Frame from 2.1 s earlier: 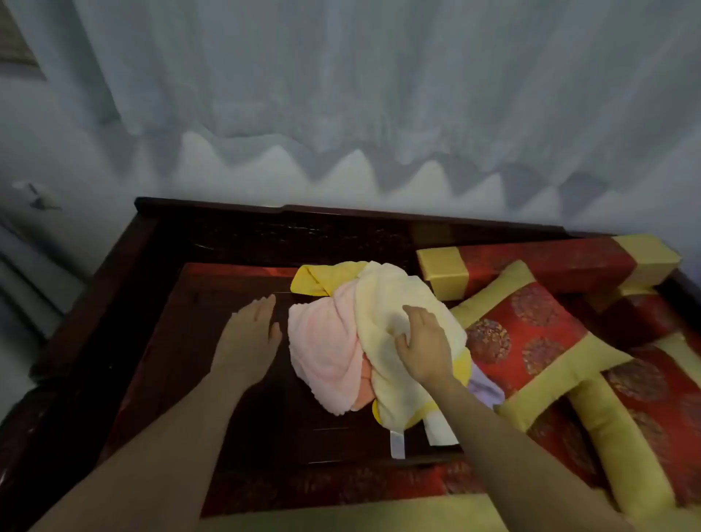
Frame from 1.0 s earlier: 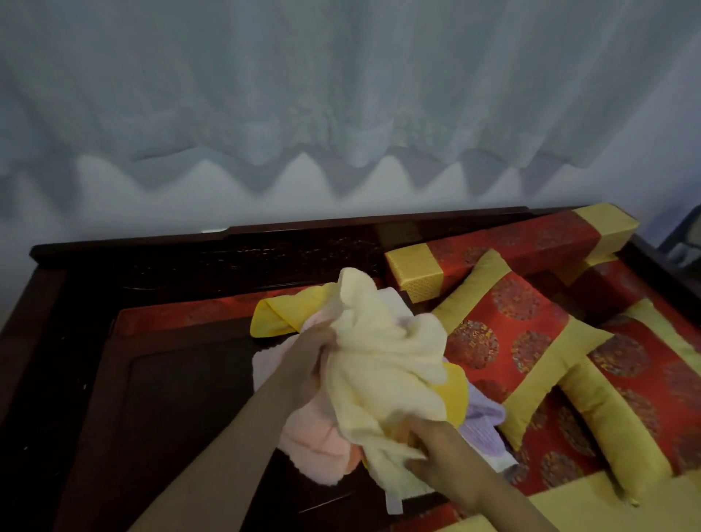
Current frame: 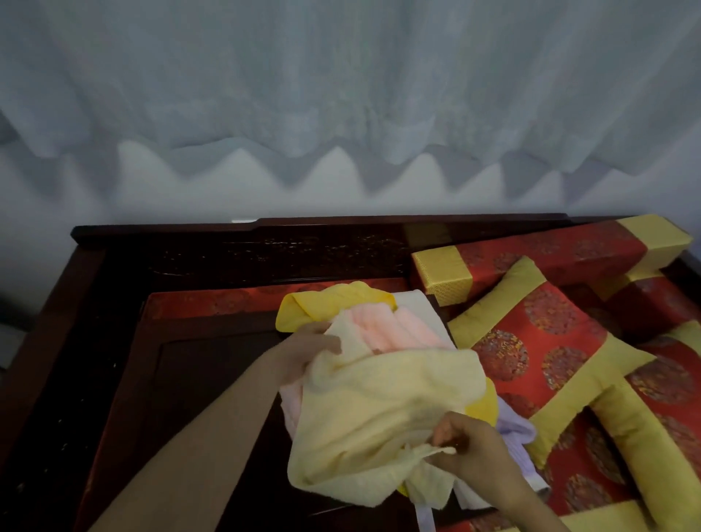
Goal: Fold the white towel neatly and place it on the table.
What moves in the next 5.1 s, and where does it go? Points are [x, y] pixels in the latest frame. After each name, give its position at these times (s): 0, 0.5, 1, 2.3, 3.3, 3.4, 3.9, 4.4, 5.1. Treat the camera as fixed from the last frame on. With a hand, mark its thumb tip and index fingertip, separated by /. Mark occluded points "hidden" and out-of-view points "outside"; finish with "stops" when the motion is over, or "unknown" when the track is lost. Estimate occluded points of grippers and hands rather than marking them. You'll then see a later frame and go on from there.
cream white towel: [378, 411] [336, 409] [235, 457] [147, 445] [139, 277] [141, 266] [177, 292] [130, 297] [197, 489]
left hand: [342, 351]/[349, 338] [231, 292]/[248, 279] [223, 280]/[242, 273] outside outside outside outside outside [51, 500]/[76, 488]
right hand: [420, 460]/[434, 446] [388, 350]/[364, 348] [292, 363]/[304, 376] [289, 453]/[292, 451] [355, 169]/[354, 158] [360, 137]/[363, 127] [323, 159]/[353, 186] [293, 171]/[317, 200] [305, 451]/[322, 453]

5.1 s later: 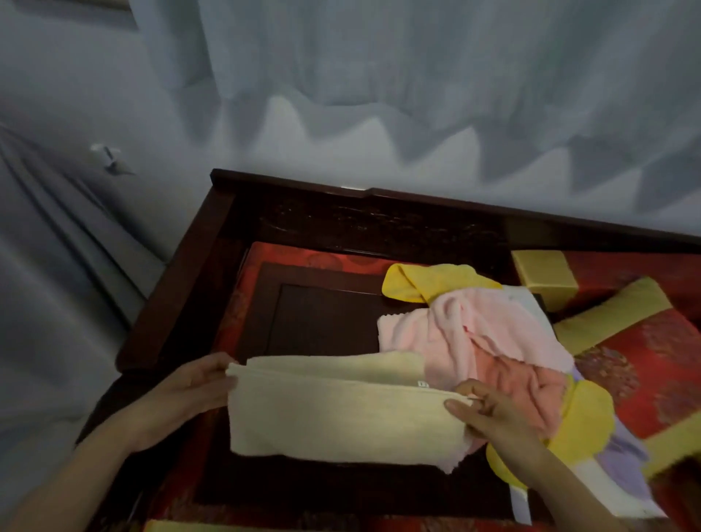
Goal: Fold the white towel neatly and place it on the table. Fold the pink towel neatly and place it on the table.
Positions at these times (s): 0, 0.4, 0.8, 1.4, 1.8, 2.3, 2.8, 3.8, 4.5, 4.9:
cream white towel: [345, 411] [336, 404] [335, 402] [318, 305] [308, 309] stops
light pink scalloped towel: [466, 335] [466, 335] [466, 335] [466, 335] [466, 335] [463, 356] [507, 346] [495, 326] [610, 307] outside
left hand: [242, 384]/[246, 383] [257, 362]/[256, 363] [276, 376]/[258, 380] [267, 276]/[261, 274] [241, 266]/[227, 260] [461, 334]/[447, 337] [452, 342]/[449, 348] [491, 356]/[449, 332] [447, 198]/[448, 192] [509, 138]/[528, 137]
right hand: [445, 406]/[454, 413] [411, 359]/[413, 357] [404, 389]/[421, 381] [387, 298]/[395, 301] [444, 296]/[446, 283] [497, 346]/[499, 329] [575, 271]/[574, 268] [564, 366]/[561, 357] [650, 287]/[636, 257] outside

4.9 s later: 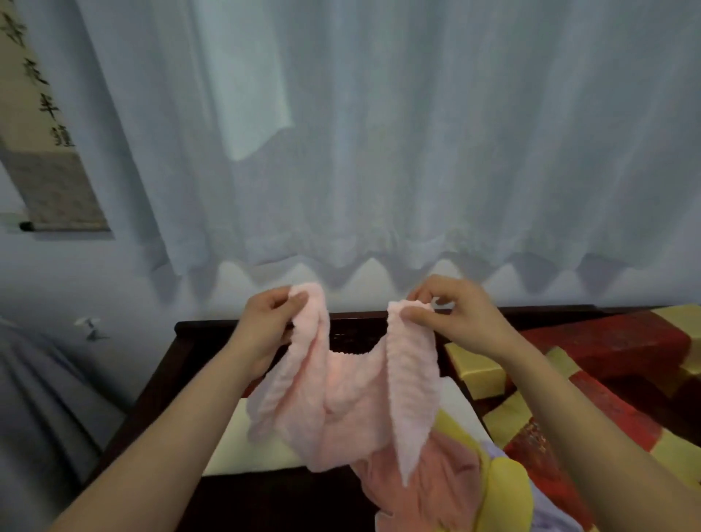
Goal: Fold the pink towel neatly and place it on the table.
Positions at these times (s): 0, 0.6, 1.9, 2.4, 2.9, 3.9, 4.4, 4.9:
light pink scalloped towel: [350, 400] [370, 460] [360, 394] [383, 355] [421, 382] [377, 382] [325, 352] [292, 337]
left hand: [304, 295]/[313, 293] [354, 354]/[363, 347] [291, 332]/[294, 350] [344, 427]/[336, 392] [409, 422]/[405, 416] [328, 414]/[312, 409] [234, 321]/[227, 320] [206, 300]/[210, 291]
right hand: [404, 310]/[419, 315] [366, 360]/[365, 356] [473, 276]/[475, 285] [412, 253]/[420, 262] [417, 248]/[425, 253] [434, 248]/[442, 256] [435, 269]/[437, 276] [425, 262]/[425, 268]

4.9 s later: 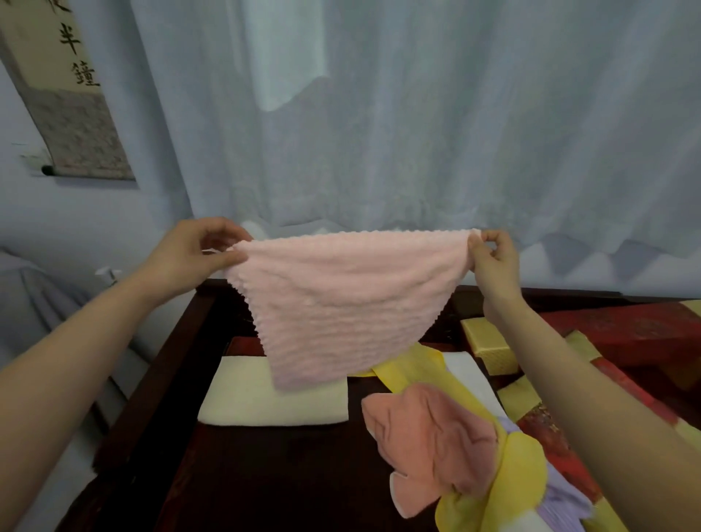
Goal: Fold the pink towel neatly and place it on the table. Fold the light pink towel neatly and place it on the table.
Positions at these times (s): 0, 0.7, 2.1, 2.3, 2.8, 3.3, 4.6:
light pink scalloped towel: [345, 298] [301, 380] [300, 413] [282, 383] [257, 350] [262, 387] [262, 387]
salmon pink towel with white trim: [429, 444] [429, 444] [429, 444] [429, 444] [429, 444] [429, 444] [381, 384]
left hand: [246, 256]/[252, 246] [187, 398]/[174, 394] [279, 454]/[272, 435] [267, 416]/[254, 409] [231, 379]/[218, 377] [345, 386]/[337, 375] [373, 320]/[365, 310]
right hand: [475, 232]/[472, 239] [456, 347]/[461, 351] [381, 471]/[398, 466] [373, 432]/[378, 418] [329, 391]/[331, 364] [433, 390]/[442, 387] [410, 391]/[421, 386]

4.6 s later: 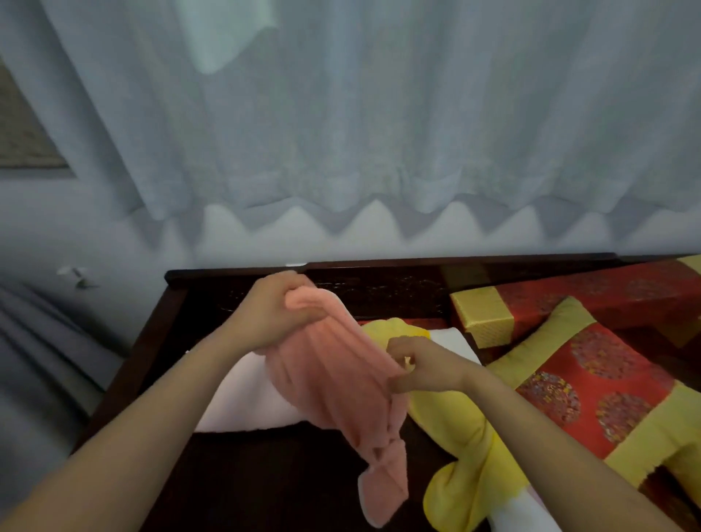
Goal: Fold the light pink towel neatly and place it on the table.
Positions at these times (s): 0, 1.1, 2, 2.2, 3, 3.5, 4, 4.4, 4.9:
salmon pink towel with white trim: [345, 384] [296, 408] [320, 430] [310, 437] [324, 472] [331, 448] [375, 396] [408, 369] [393, 395]
left hand: [330, 313]/[322, 301] [308, 347]/[313, 343] [261, 355]/[265, 361] [291, 353]/[303, 354] [315, 394]/[329, 376] [339, 412]/[317, 377] [343, 417]/[331, 414] [374, 427]/[371, 400] [324, 361]/[322, 358]
right hand: [383, 386]/[396, 379] [363, 341]/[366, 337] [392, 362]/[378, 360] [389, 379]/[350, 364] [325, 384]/[318, 354] [337, 344]/[352, 341] [400, 278]/[416, 273] [416, 275]/[433, 262] [443, 263]/[461, 246]

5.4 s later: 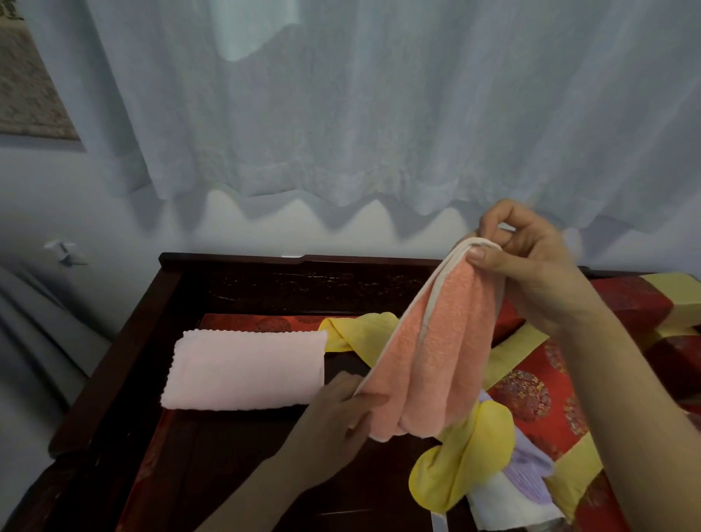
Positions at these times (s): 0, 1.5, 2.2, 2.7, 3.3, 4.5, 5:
salmon pink towel with white trim: [438, 346] [316, 291] [312, 486] [313, 469] [312, 466] [255, 367] [251, 378]
left hand: [374, 417]/[387, 393] [236, 231]/[219, 227] [250, 486]/[251, 492] [272, 422]/[268, 421] [249, 433]/[248, 424] [204, 328]/[200, 347] [198, 353]/[181, 329]
right hand: [471, 251]/[488, 238] [447, 234]/[443, 239] [398, 471]/[389, 466] [359, 417]/[353, 415] [378, 410]/[379, 413] [305, 339]/[326, 339] [333, 370]/[341, 370]

